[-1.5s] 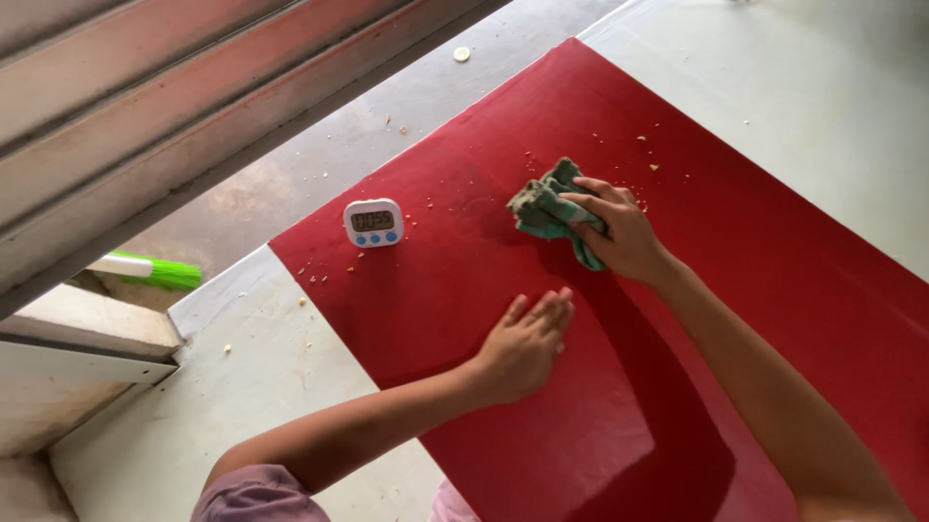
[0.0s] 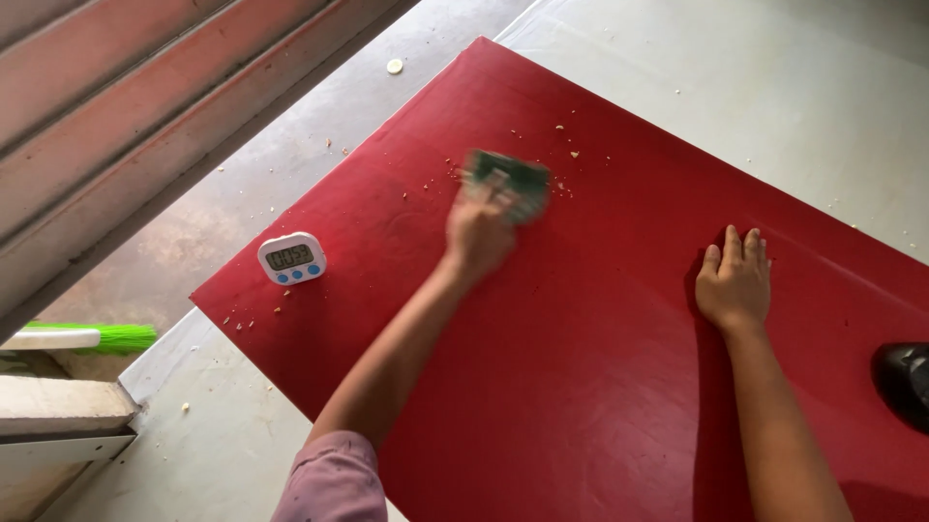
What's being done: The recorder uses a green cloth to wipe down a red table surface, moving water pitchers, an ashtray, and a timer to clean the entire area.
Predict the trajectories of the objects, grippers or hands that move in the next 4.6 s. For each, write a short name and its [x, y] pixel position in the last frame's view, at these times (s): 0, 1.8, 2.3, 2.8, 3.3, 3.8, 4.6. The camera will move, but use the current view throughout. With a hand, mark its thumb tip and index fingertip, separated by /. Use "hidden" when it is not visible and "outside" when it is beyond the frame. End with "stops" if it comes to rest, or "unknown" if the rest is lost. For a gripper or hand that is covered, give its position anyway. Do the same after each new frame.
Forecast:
green cloth: [508, 183] [395, 80] [656, 160] [610, 192] [691, 202] [500, 107] [810, 277]
left hand: [503, 221]/[517, 199] [416, 96]/[412, 74] [636, 174]/[655, 147] [586, 197]/[587, 185] [661, 210]/[686, 203] [482, 119]/[482, 100] [752, 295]/[804, 281]
right hand: [712, 248]/[735, 228] [738, 262]/[785, 254] [765, 274]/[800, 259] [816, 353]/[845, 327] [818, 358]/[850, 333] [821, 361]/[854, 341] [793, 369]/[837, 350]

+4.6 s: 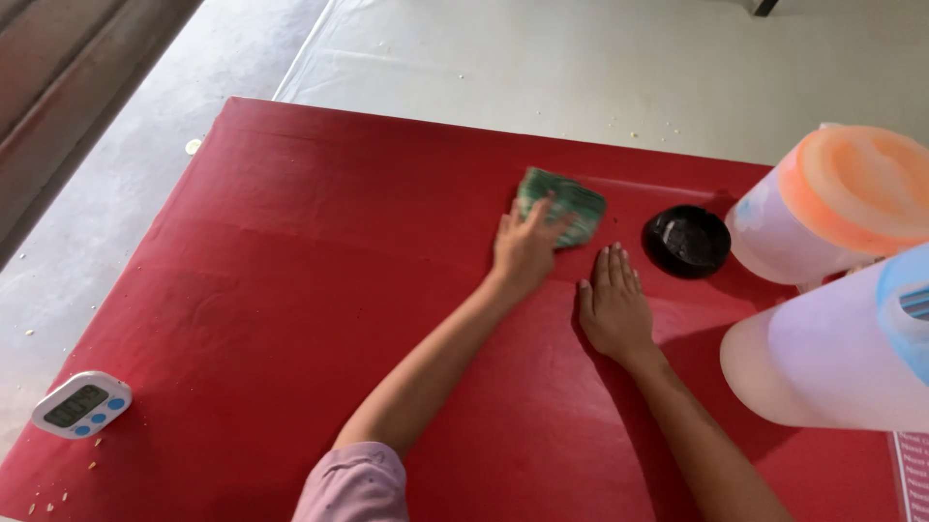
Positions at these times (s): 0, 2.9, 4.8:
green cloth: [562, 206] [284, 185] [180, 152]
left hand: [533, 238]/[560, 211] [276, 211]/[275, 196] [206, 159]/[193, 138]
right hand: [584, 283]/[608, 253] [665, 293]/[698, 269] unknown

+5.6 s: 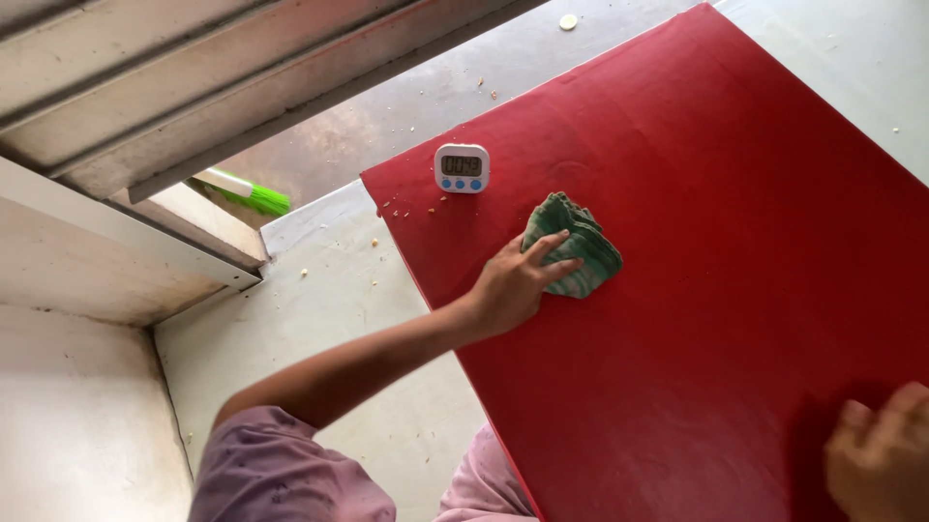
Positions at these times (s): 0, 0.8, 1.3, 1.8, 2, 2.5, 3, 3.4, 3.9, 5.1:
green cloth: [572, 245] [440, 176] [407, 184] [565, 262] [556, 272] [586, 291] [618, 297] [618, 293] [660, 276] [453, 155]
white digital timer: [462, 168] [462, 168] [462, 168] [462, 168] [494, 178] [680, 193] [733, 220] [738, 215] [764, 218] [764, 218]
left hand: [536, 282]/[581, 265] [338, 126]/[334, 103] [368, 175]/[350, 144] [453, 191]/[437, 147] [524, 204]/[471, 148] [659, 227]/[711, 171] [696, 222]/[760, 204] [699, 220]/[746, 202] [684, 251]/[661, 200] [465, 178]/[447, 170]
right hand: [856, 406]/[915, 395] [437, 226]/[433, 167] [417, 224]/[407, 180] [587, 306]/[567, 253] [578, 321]/[559, 265] [603, 345]/[590, 286] [625, 352]/[622, 294] [625, 348]/[622, 290] [641, 301]/[692, 247] [726, 357]/[756, 321]

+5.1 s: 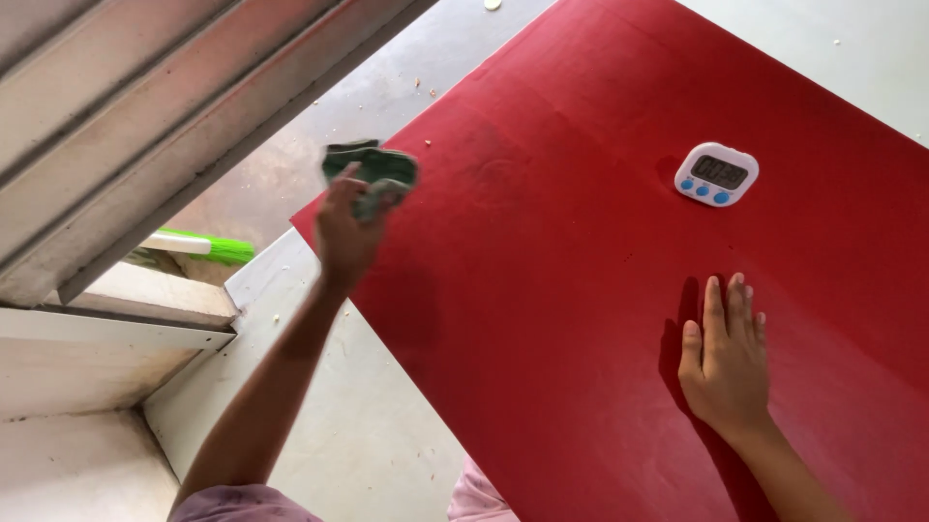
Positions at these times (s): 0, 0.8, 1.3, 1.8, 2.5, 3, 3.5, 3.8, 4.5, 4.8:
green cloth: [372, 174] [444, 160] [530, 143] [693, 327] [534, 314] [482, 202] [377, 145] [654, 302] [365, 148] [501, 145]
left hand: [390, 195]/[369, 191] [455, 176]/[449, 150] [524, 170]/[532, 162] [649, 353]/[693, 354] [494, 332]/[519, 319] [468, 243]/[474, 219] [396, 163]/[400, 157] [622, 330]/[647, 315] [398, 173]/[390, 160] [501, 180]/[498, 161]
right hand: [693, 326]/[717, 280] [711, 298]/[752, 261] [850, 248]/[908, 223] [850, 264]/[906, 241] [858, 263]/[913, 238] [860, 284]/[920, 261] outside outside outside outside

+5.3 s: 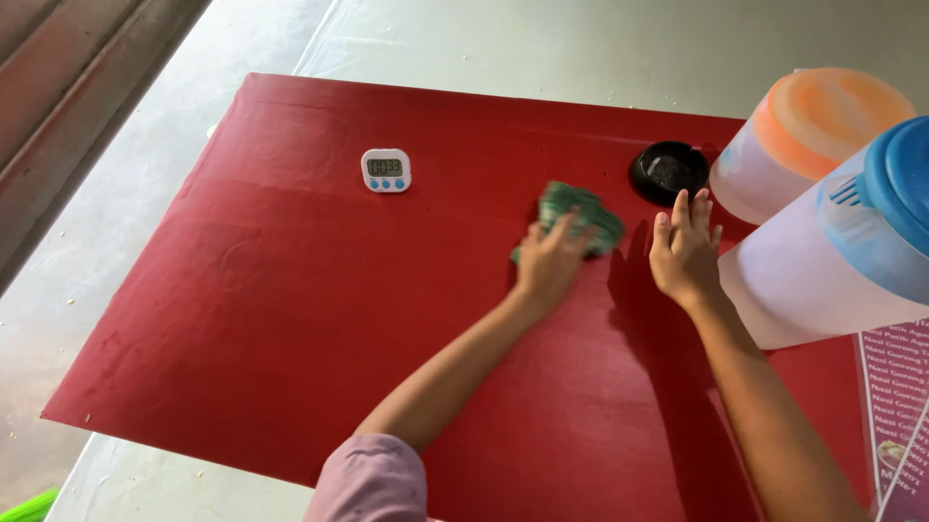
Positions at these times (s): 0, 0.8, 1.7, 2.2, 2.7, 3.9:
green cloth: [578, 220] [457, 308] [621, 465] [139, 239] [398, 251] [261, 256]
left hand: [566, 254]/[588, 232] [434, 348]/[459, 327] [567, 468]/[613, 471] [177, 227]/[171, 215] [363, 277]/[384, 261] [608, 239]/[610, 202]
right hand: [660, 219]/[686, 192] [625, 226]/[650, 201] [637, 236]/[663, 207] [617, 239]/[640, 208] [610, 244]/[631, 216] [753, 325]/[840, 290]

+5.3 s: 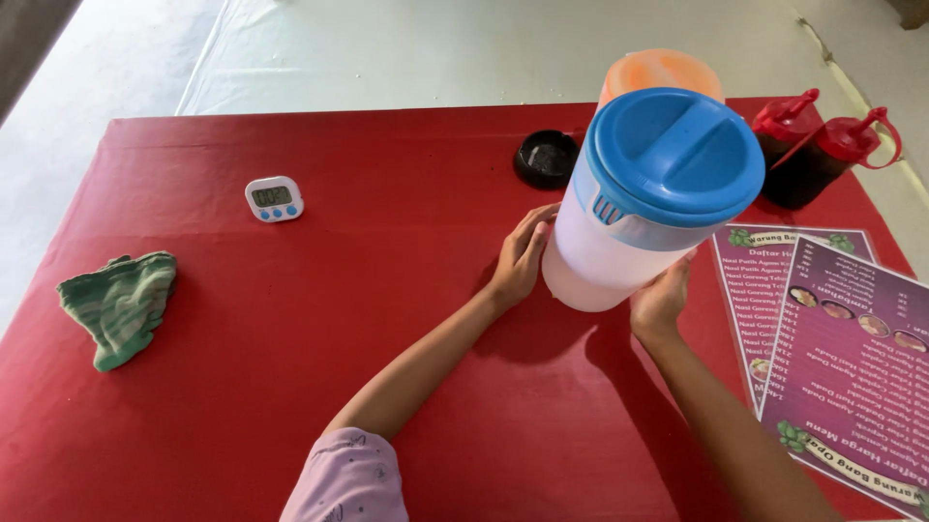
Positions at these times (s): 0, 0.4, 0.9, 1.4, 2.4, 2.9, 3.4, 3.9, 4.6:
large pitcher with blue lid: [646, 196] [516, 200] [363, 189] [322, 173] [249, 180] [222, 172] stops
small pitcher with orange lid: [658, 74] [658, 74] [658, 74] [658, 74] [658, 74] [658, 74] [658, 74] [641, 103] [625, 168]
left hand: [546, 221]/[562, 201] [432, 240]/[448, 205] [290, 244]/[310, 202] [264, 226]/[285, 190] [217, 239]/[249, 219] [375, 273]/[345, 228] [536, 107]/[528, 83] [579, 93]/[583, 78] [551, 153]/[569, 134]
right hand: [693, 251]/[668, 219] [566, 230]/[549, 204] [442, 204]/[419, 186] [400, 187]/[371, 179] [335, 199]/[319, 174] [583, 183]/[576, 146] [749, 81]/[732, 72] [704, 70]/[674, 79] [692, 161]/[666, 157]

